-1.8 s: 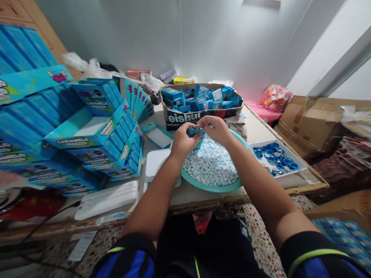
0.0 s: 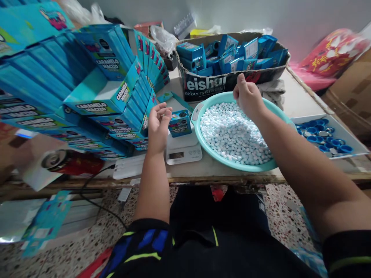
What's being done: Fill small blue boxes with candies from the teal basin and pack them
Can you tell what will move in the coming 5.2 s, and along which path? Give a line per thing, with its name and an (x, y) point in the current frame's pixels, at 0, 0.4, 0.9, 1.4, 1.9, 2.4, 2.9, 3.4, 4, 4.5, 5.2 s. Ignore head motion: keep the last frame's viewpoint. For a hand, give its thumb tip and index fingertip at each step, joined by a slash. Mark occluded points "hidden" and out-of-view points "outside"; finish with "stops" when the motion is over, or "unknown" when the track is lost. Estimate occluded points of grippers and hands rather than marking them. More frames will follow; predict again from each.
small blue candy box: (179, 124) (179, 124) (179, 124) (198, 105) (196, 107) (189, 103) (176, 121) (176, 122) (179, 122) (185, 103) (191, 110)
left hand: (169, 110)/(167, 105) (159, 108)/(169, 106) (184, 122)/(168, 103) (197, 111)/(205, 99) (191, 111)/(204, 101) (190, 112)/(190, 95) (178, 125)/(180, 109) (166, 91)/(168, 90) (186, 121)/(176, 100) (189, 115)/(193, 103) (189, 116)/(199, 103)

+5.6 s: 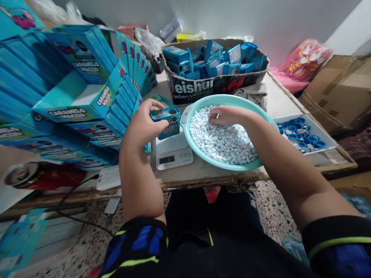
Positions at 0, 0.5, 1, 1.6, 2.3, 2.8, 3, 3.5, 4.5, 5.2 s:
small blue candy box: (166, 123) (167, 129) (167, 129) (168, 128) (184, 114) (173, 110) (164, 121) (169, 127) stops
left hand: (167, 125)/(166, 112) (158, 108)/(153, 106) (151, 101)/(149, 103) (171, 132)/(163, 108) (179, 122)/(191, 111) (170, 121)/(174, 104) (168, 125)/(164, 108) (171, 130)/(168, 111) (156, 105)/(154, 104) (154, 106)/(153, 104)

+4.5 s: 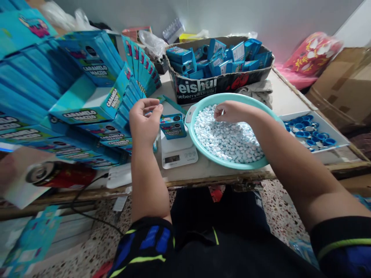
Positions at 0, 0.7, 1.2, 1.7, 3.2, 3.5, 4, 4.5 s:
small blue candy box: (173, 127) (173, 127) (173, 127) (173, 127) (152, 99) (64, 51) (70, 63) (68, 55)
left hand: (161, 105)/(158, 104) (159, 106)/(158, 104) (155, 106)/(156, 105) (155, 107)/(156, 104) (112, 114)/(109, 113) (121, 119)/(113, 118) (110, 113)/(108, 115) (108, 119)/(93, 106)
right hand: (217, 120)/(214, 120) (217, 117)/(215, 117) (180, 114)/(182, 113) (187, 107)/(184, 110) (157, 101)/(156, 92) (78, 59)/(76, 44) (82, 68)/(61, 45) (168, 66)/(165, 46)

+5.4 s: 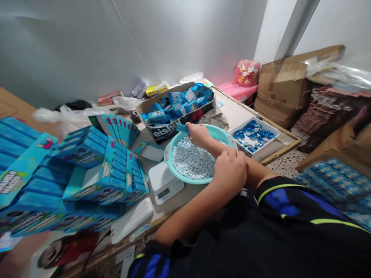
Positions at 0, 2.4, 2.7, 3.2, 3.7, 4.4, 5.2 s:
small blue candy box: (183, 129) (174, 148) (175, 145) (180, 140) (184, 142) (186, 145) (185, 145)
handful of white and blue candies: hidden hidden hidden hidden (195, 125) (193, 130) (189, 133)
left hand: (238, 159)/(235, 157) (173, 143)/(166, 139) (181, 141)/(172, 138) (186, 144)/(175, 139) (188, 146)/(181, 138) (192, 147)/(187, 138) (191, 147)/(186, 138)
right hand: (189, 135)/(185, 128) (189, 158)/(192, 144) (194, 169)/(193, 151) (193, 156)/(193, 151) (183, 123)/(190, 122) (182, 120)/(189, 120) (181, 118)/(184, 126)

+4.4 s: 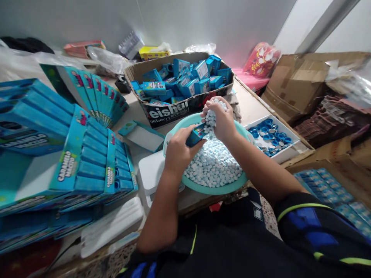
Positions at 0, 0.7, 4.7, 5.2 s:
small blue candy box: (197, 135) (194, 135) (194, 156) (194, 156)
right hand: (203, 99)/(207, 102) (205, 96)/(202, 109) unknown

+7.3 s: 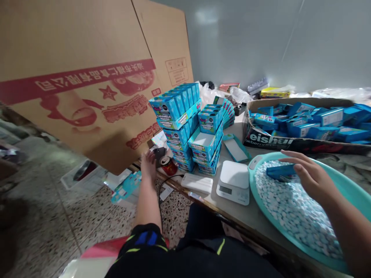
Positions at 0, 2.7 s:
red drink can: (169, 166) (148, 173)
left hand: (153, 150)/(153, 150) (168, 175)/(138, 151)
right hand: (292, 165)/(279, 163) (291, 171)/(289, 160)

